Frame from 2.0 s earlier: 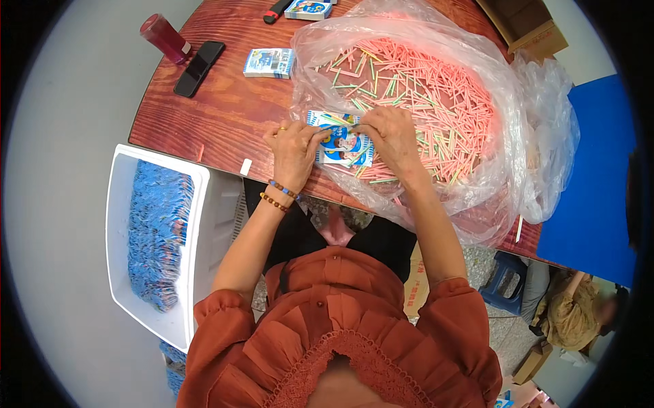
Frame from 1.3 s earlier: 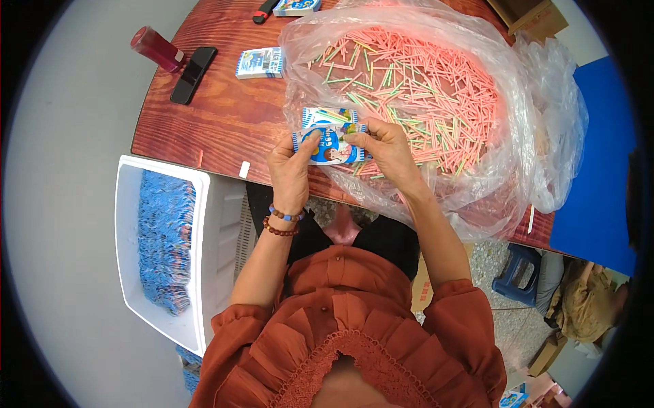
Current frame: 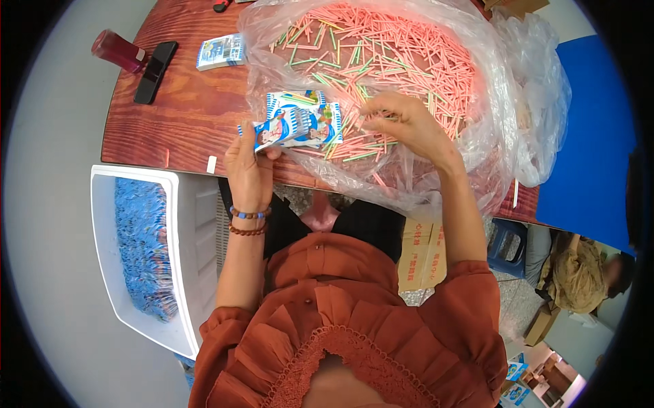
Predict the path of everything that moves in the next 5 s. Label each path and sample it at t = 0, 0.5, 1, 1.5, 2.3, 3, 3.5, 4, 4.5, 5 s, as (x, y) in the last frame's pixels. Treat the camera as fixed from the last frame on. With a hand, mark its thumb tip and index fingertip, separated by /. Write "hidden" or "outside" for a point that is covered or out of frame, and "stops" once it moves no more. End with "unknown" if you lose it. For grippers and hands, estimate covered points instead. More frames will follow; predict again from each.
blue and white candy packet: (274, 131) (270, 133) (293, 128) (292, 127) (295, 125) (327, 86) (324, 88) (330, 73) (295, 71) (217, 63)
bunch of pink and green candy straws: hidden hidden hidden hidden (407, 59) (412, 51) (381, 60) hidden hidden hidden
left hand: (247, 124)/(265, 131) (240, 129)/(262, 134) (261, 122)/(280, 126) (261, 124)/(277, 130) (268, 122)/(283, 124) (299, 84)/(316, 96) (296, 83)/(316, 92) (303, 76)/(319, 73) (294, 78)/(296, 67) (215, 62)/(218, 64)
right hand: (364, 133)/(362, 127) (393, 114)/(392, 106) (411, 72)/(418, 69) (392, 79)/(396, 68) (403, 50)/(397, 52) (422, 39)/(411, 36) (376, 55)/(362, 49) (382, 47)/(366, 31) (316, 65)/(306, 55) (322, 94)/(315, 90)

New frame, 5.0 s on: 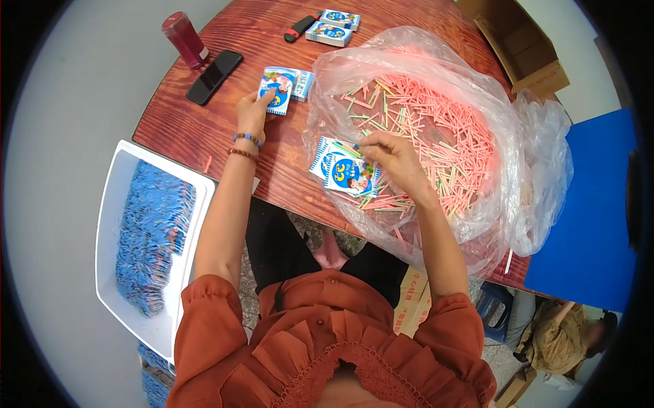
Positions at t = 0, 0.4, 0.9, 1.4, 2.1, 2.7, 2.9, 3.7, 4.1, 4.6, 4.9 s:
blue and white candy packet: (352, 175) (349, 174) (343, 155) (340, 159) (342, 162) (323, 162) (323, 163) (325, 162) (348, 149) (360, 151) (358, 151)
bunch of pink candy straws: hidden hidden hidden hidden hidden hidden hidden (406, 99) (424, 116) (417, 133) (392, 145)
left hand: (274, 89)/(274, 92) (276, 98)/(261, 93) (341, 151)/(336, 145) (333, 147)/(337, 145) (323, 147)/(336, 156) (301, 151)/(316, 159) (300, 152)/(315, 160) (308, 154)/(323, 160) (332, 141)/(347, 151) (342, 138)/(355, 151) (340, 139)/(354, 146)
right hand: (366, 149)/(360, 144) (357, 169)/(365, 161) (363, 151)/(362, 148) (363, 156)/(359, 157) (367, 170)/(364, 164) (374, 66)/(375, 68) (375, 71)/(375, 71) (402, 88)/(394, 92) (431, 106)/(416, 107) (419, 124)/(401, 118) (409, 131)/(391, 115)

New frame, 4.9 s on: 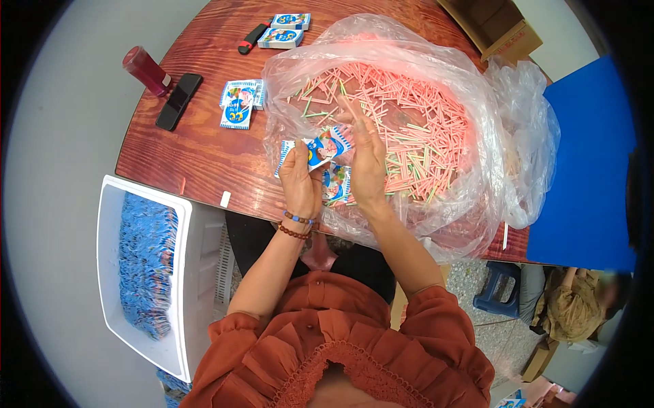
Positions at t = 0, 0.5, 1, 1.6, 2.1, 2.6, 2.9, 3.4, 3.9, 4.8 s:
blue and white candy packet: (322, 149) (327, 140) (322, 139) (329, 141) (322, 140) (316, 135) (322, 130) (248, 129) (247, 115) (240, 115)
blue and white candy packet: (333, 184) (333, 184) (333, 184) (333, 184) (333, 184) (333, 184) (333, 184) (333, 184) (333, 184) (321, 172)
left hand: (298, 141)/(314, 145) (303, 137)/(319, 138) (298, 137)/(313, 140) (303, 134)/(319, 137) (298, 134)/(313, 129) (295, 135)/(305, 129) (304, 134)/(310, 126) (242, 136)/(249, 126) (247, 121)/(230, 109) (303, 168)/(293, 165)
right hand: (360, 120)/(342, 108) (374, 116)/(357, 112) (369, 118)/(362, 102) (357, 86)/(339, 72) (349, 115)/(334, 95) (341, 118)/(337, 95) (332, 130)/(325, 122) (259, 114)/(260, 106) (252, 90)/(252, 87) (342, 162)/(346, 153)

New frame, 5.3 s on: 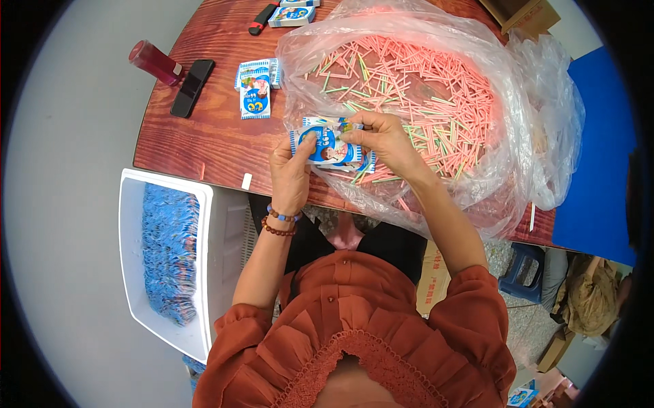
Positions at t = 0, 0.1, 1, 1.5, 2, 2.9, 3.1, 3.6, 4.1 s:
blue and white candy packet: (326, 146) (329, 148) (329, 150) (322, 145) (310, 151) (296, 153) (299, 151) (323, 135) (342, 118)
bunch of green, yellow and pink candy straws: hidden hidden hidden hidden hidden hidden (364, 54) (388, 68) (416, 80)
left hand: (310, 136)/(317, 132) (310, 140)/(315, 134) (311, 138)/(316, 135) (299, 137)/(315, 138) (280, 147)/(299, 152) (268, 148)/(287, 152) (275, 145)/(293, 148) (296, 135)/(313, 137) (316, 114)/(334, 121)
right hand: (343, 136)/(342, 137) (344, 136)/(343, 137) (344, 137)/(340, 138) (353, 152)/(347, 131) (345, 72)/(347, 75) (334, 58)/(338, 60) (348, 53)/(346, 54) (380, 65)/(372, 67) (414, 74)/(394, 78)

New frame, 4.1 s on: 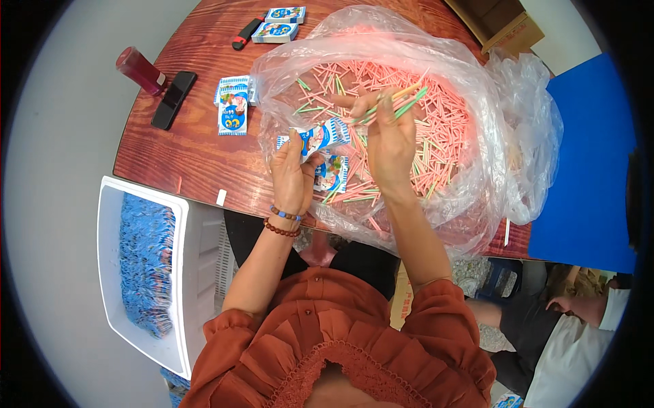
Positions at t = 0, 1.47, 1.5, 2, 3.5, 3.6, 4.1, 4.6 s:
blue and white candy packet: (318, 138) (357, 122) (357, 122) (369, 132) (237, 117) stops
blue and white candy packet: (328, 173) (328, 173) (328, 173) (328, 173) (328, 173) (312, 171) (314, 159) (295, 152)
left hand: (292, 133)/(309, 140) (332, 124)/(344, 121) (335, 124)/(346, 121) (370, 141)/(362, 117) (238, 125)/(221, 117) (276, 146)/(265, 138) (291, 159)/(285, 157) (282, 142)/(287, 140)
right hand: (388, 98)/(368, 101) (388, 127)/(376, 125) (385, 127)/(376, 123) (387, 132)/(381, 131) (334, 166)/(342, 156) (336, 161)/(343, 154) (330, 142)/(329, 142) (318, 140)/(316, 138)

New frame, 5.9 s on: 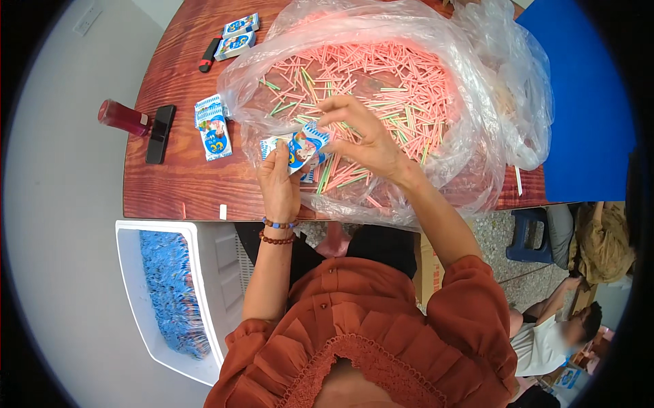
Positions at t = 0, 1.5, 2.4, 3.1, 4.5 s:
blue and white candy packet: (301, 147) (327, 150) (302, 152) (303, 153) (311, 143)
left hand: (279, 144)/(295, 143) (297, 144)/(309, 143) (274, 155)/(288, 155) (279, 156)/(291, 154) (294, 141)/(309, 142)
right hand: (327, 155)/(321, 131) (333, 165)/(323, 151) (384, 91)/(380, 85) (399, 109)/(383, 86) (360, 95)/(332, 97)

